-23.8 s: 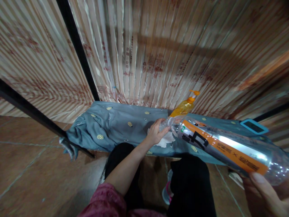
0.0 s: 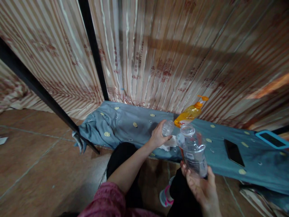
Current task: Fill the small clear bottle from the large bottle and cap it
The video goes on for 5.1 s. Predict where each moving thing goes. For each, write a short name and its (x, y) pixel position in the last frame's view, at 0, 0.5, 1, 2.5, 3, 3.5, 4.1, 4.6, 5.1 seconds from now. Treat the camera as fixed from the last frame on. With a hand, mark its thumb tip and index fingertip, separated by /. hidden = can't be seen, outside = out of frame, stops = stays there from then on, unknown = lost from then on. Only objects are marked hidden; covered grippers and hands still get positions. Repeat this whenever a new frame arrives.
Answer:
large clear bottle with orange label: (193, 154) (190, 156) (157, 148) (143, 118) (144, 121) (143, 121) (144, 122) (143, 120) (143, 119)
white bottle cap: (198, 148) (198, 148) (198, 148) (200, 149) (180, 130) (158, 114) (155, 116) (154, 112) (153, 110)
left hand: (172, 137)/(167, 121) (172, 137)/(166, 122) (147, 125)/(151, 125) (147, 125)/(140, 115) (145, 128)/(140, 116) (145, 128)/(139, 115) (146, 128)/(141, 116) (146, 127)/(139, 115) (145, 127)/(139, 114)
right hand: (205, 166)/(186, 162) (198, 169)/(181, 165) (165, 155)/(151, 156) (197, 149)/(200, 148) (180, 135)/(180, 124) (157, 119)/(155, 110) (157, 118)/(152, 112) (151, 115)/(154, 108) (152, 114)/(152, 110)

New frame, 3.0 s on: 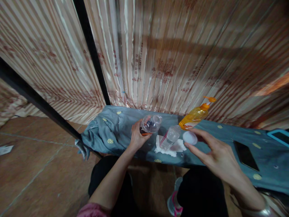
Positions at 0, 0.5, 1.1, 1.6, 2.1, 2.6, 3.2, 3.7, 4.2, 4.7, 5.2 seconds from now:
large clear bottle with orange label: (149, 126) (147, 126) (148, 127) (147, 125) (147, 124) (143, 122) (136, 120) (137, 123) stops
white bottle cap: (190, 138) (163, 119) (160, 121) (159, 117) (157, 115) (150, 112) (138, 107) stops
small black cap: (190, 143) (190, 143) (190, 143) (190, 143) (190, 143) (190, 143) (190, 143) (190, 143) (191, 142) (187, 125) (181, 126)
left hand: (150, 134)/(144, 121) (150, 133)/(143, 120) (150, 133)/(145, 121) (150, 132)/(143, 119) (150, 132)/(142, 119) (147, 128)/(140, 117) (143, 127)/(130, 115) (143, 132)/(134, 118) (178, 146)/(168, 127) (176, 142)/(172, 127) (176, 142)/(172, 128)
right hand: (190, 144)/(190, 131) (163, 125)/(159, 115) (163, 124)/(157, 118) (156, 121)/(158, 113) (156, 119)/(156, 114) (147, 115)/(154, 113) (175, 108)/(178, 99) (191, 142)/(197, 136) (188, 142)/(187, 140) (185, 129)/(182, 122) (184, 129)/(178, 127)

